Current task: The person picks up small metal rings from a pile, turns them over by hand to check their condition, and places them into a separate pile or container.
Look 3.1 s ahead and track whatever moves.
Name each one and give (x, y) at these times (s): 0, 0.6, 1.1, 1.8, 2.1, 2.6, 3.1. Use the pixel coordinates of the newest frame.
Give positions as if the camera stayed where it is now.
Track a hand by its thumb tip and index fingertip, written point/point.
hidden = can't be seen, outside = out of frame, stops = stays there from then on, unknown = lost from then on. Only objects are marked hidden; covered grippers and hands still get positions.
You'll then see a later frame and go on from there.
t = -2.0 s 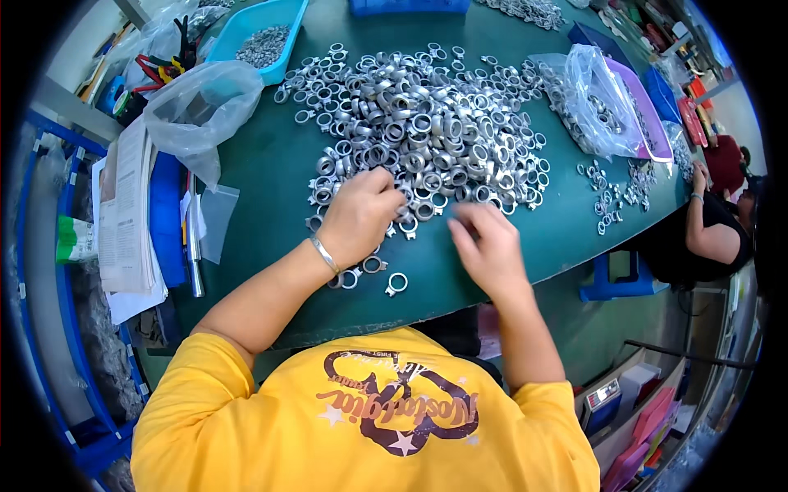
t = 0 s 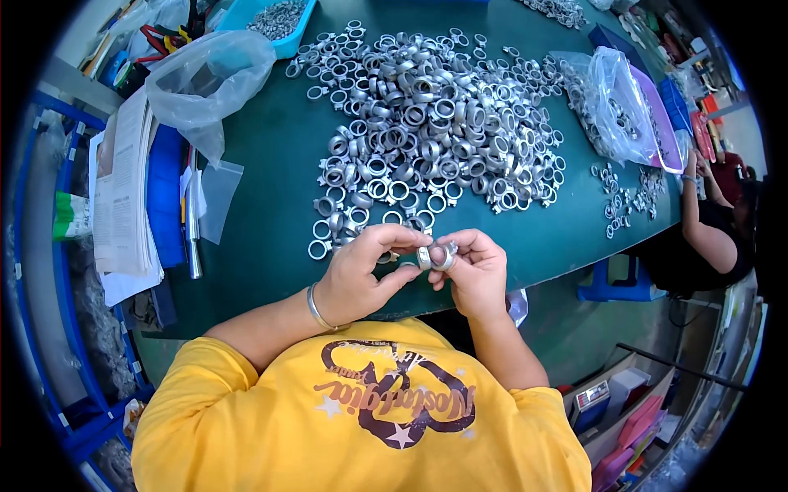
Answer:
silver metal ring: hidden (354, 221) (420, 231) (427, 254) (434, 256) (468, 245) hidden
silver metal ring: (424, 257) hidden hidden (455, 261) (461, 263) (463, 268) hidden
small bunch of silver metal rings: (388, 256) (347, 225) (403, 239) (393, 250) (388, 255) (369, 240) hidden
left hand: (415, 271)/(409, 237) (378, 226)/(377, 212) (402, 236)/(403, 227) (417, 257)/(422, 238) (416, 265)/(417, 251) (401, 239)/(401, 233) (403, 218)/(402, 215)
right hand: (435, 251)/(438, 242) (462, 249)/(464, 239) (421, 242)/(431, 230) (430, 270)/(441, 246) (428, 275)/(456, 243) (461, 249)/(459, 229) (435, 224)/(433, 217)

